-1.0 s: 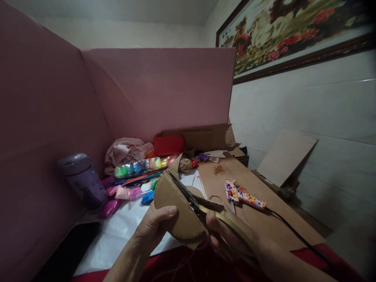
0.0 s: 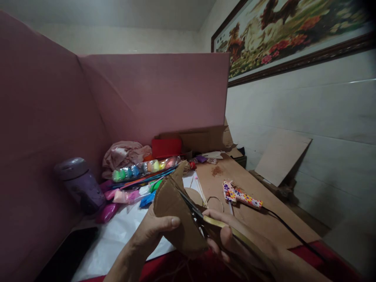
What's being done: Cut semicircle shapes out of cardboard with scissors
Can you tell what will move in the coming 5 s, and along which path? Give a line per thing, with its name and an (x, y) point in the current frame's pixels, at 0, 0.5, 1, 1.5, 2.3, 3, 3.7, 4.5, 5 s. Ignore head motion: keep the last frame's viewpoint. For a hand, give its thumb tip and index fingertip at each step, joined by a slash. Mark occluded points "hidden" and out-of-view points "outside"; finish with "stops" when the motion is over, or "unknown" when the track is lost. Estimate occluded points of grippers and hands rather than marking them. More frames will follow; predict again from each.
gold-handled scissors: (203, 218) (213, 222) (205, 215) (200, 210) (199, 209) (204, 195) (204, 216) stops
brown cardboard semicircle: (177, 218) (179, 216) (180, 217) (181, 216) (182, 218) (182, 224) (180, 216) stops
left hand: (180, 219)/(184, 193) (181, 218)/(180, 189) (184, 220)/(187, 197) (186, 218)/(187, 195) (185, 220)/(189, 197) (180, 227)/(188, 201) (183, 220)/(185, 194) (182, 219)/(184, 195) (182, 219)/(187, 199)
right hand: (215, 229)/(202, 230) (234, 238)/(211, 232) (218, 224)/(202, 224) (205, 222)/(197, 218) (199, 221)/(200, 218) (199, 206)/(197, 197) (196, 240)/(200, 221) (200, 242)/(199, 224) (202, 233)/(199, 223)

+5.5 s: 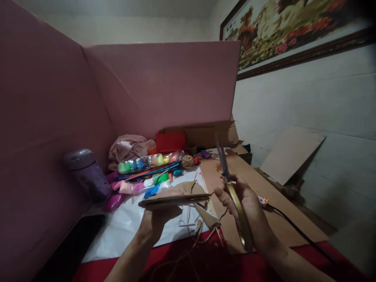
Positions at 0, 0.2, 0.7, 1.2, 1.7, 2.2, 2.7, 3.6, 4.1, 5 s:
gold-handled scissors: (229, 185) (225, 191) (218, 191) (210, 198) (208, 205) (211, 209) (212, 212) (223, 204) (228, 202) (215, 210)
brown cardboard semicircle: (174, 201) (174, 206) (178, 198) (186, 207) (181, 212) (181, 213) (180, 215) (178, 208) (174, 210) (173, 209)
left hand: (184, 210)/(184, 198) (182, 208)/(180, 196) (185, 204)/(184, 191) (180, 199)/(184, 186) (178, 197)/(177, 190) (177, 201)/(177, 191) (176, 205)/(175, 195) (164, 193)/(161, 185) (162, 195)/(159, 186) (159, 197)/(153, 184)
right hand: (213, 191)/(220, 182) (212, 199)/(217, 189) (206, 204)/(213, 185) (202, 212)/(202, 194) (199, 218)/(200, 201) (197, 219)/(204, 204) (198, 221)/(204, 205) (199, 214)/(211, 201) (207, 210)/(211, 199) (190, 221)/(203, 201)

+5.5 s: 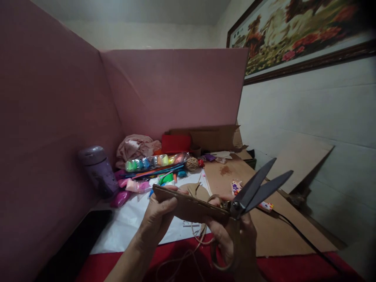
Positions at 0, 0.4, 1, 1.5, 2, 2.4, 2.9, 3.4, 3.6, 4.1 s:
gold-handled scissors: (236, 209) (245, 208) (247, 218) (236, 202) (224, 196) (219, 202) (211, 208) (207, 227) stops
brown cardboard semicircle: (189, 207) (197, 205) (200, 207) (194, 199) (192, 190) (186, 192) (179, 199) (172, 202) stops
left hand: (176, 199)/(175, 189) (178, 201)/(176, 190) (179, 202)/(177, 195) (182, 197)/(184, 184) (169, 184)/(188, 180) (183, 192)/(186, 183) (178, 189)/(177, 185) (171, 191)/(169, 185) stops
right hand: (205, 213)/(216, 200) (214, 214)/(224, 199) (224, 219)/(233, 204) (209, 206)/(222, 196) (208, 194)/(205, 190) (201, 202)/(207, 196) (192, 222)/(201, 212) (197, 246)/(200, 230) (210, 253)/(208, 235) (207, 251)/(211, 238)

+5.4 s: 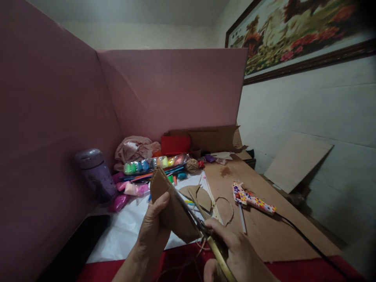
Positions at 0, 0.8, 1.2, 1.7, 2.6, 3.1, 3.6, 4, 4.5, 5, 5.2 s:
gold-handled scissors: (207, 233) (207, 231) (227, 203) (230, 205) (225, 224) (227, 227) (228, 227) (229, 230) (231, 232) (228, 228) (227, 227)
brown cardboard semicircle: (172, 206) (173, 206) (174, 210) (196, 203) (170, 202) (166, 197) (164, 196) (164, 197) (166, 198) (165, 197) (168, 198)
left hand: (169, 194)/(166, 189) (169, 195)/(166, 187) (182, 211)/(171, 204) (184, 206)/(176, 192) (167, 204)/(169, 196) (166, 194)/(160, 180) (163, 193)/(157, 178) (164, 192)/(159, 179) (164, 193)/(160, 180) (164, 193)/(159, 178) (165, 195)/(161, 181)
right hand: (195, 263)/(204, 243) (195, 260)/(201, 243) (224, 213)/(212, 207) (213, 220)/(220, 200) (218, 255)/(216, 216) (225, 255)/(223, 211) (227, 249)/(224, 211) (226, 263)/(226, 216) (230, 257)/(227, 223) (226, 250)/(225, 213) (225, 250)/(228, 221)

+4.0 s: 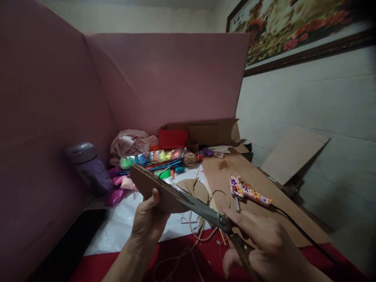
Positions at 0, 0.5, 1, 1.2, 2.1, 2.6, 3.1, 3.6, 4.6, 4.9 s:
gold-handled scissors: (225, 223) (227, 225) (224, 222) (223, 221) (220, 222) (218, 220) (217, 217) (215, 215) (210, 211) (210, 210)
brown cardboard semicircle: (160, 191) (161, 192) (160, 192) (163, 193) (164, 194) (166, 195) (168, 195) (168, 194) (170, 198) (171, 198)
left hand: (159, 187)/(155, 173) (159, 187)/(156, 174) (159, 187)/(155, 173) (161, 189)/(156, 176) (162, 193)/(160, 182) (166, 192)/(161, 184) (169, 192)/(163, 184) (168, 191)/(165, 180) (170, 196)/(167, 183) (170, 195)/(169, 182)
right hand: (221, 255)/(222, 210) (225, 249)/(222, 217) (222, 242)/(221, 207) (220, 243)/(224, 215) (215, 247)/(221, 214) (214, 245)/(224, 229) (211, 241)/(217, 209) (212, 234)/(221, 223) (205, 233)/(214, 212) (205, 231)/(216, 216)

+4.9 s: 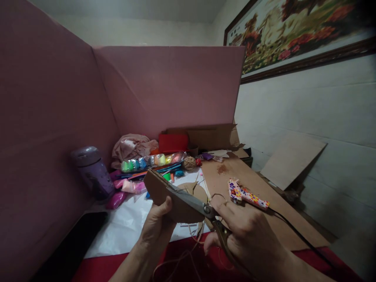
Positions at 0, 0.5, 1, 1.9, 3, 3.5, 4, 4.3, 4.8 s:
gold-handled scissors: (209, 211) (208, 211) (206, 209) (207, 211) (204, 208) (205, 208) (203, 206) (202, 207) (201, 203)
brown cardboard semicircle: (171, 199) (171, 198) (174, 202) (175, 202) (179, 204) stops
left hand: (171, 196)/(170, 184) (171, 195)/(168, 182) (173, 197)/(172, 182) (174, 198)/(171, 184) (181, 201)/(178, 184) (180, 202)/(179, 187) (184, 203)/(181, 186) (183, 204)/(181, 186) (186, 205)/(186, 188)
right hand: (204, 231)/(214, 217) (203, 229)/(214, 218) (202, 227)/(213, 216) (209, 231)/(211, 218) (199, 229)/(211, 216) (202, 229)/(208, 218) (198, 226)/(210, 218) (198, 229)/(208, 221) (197, 225)/(206, 214)

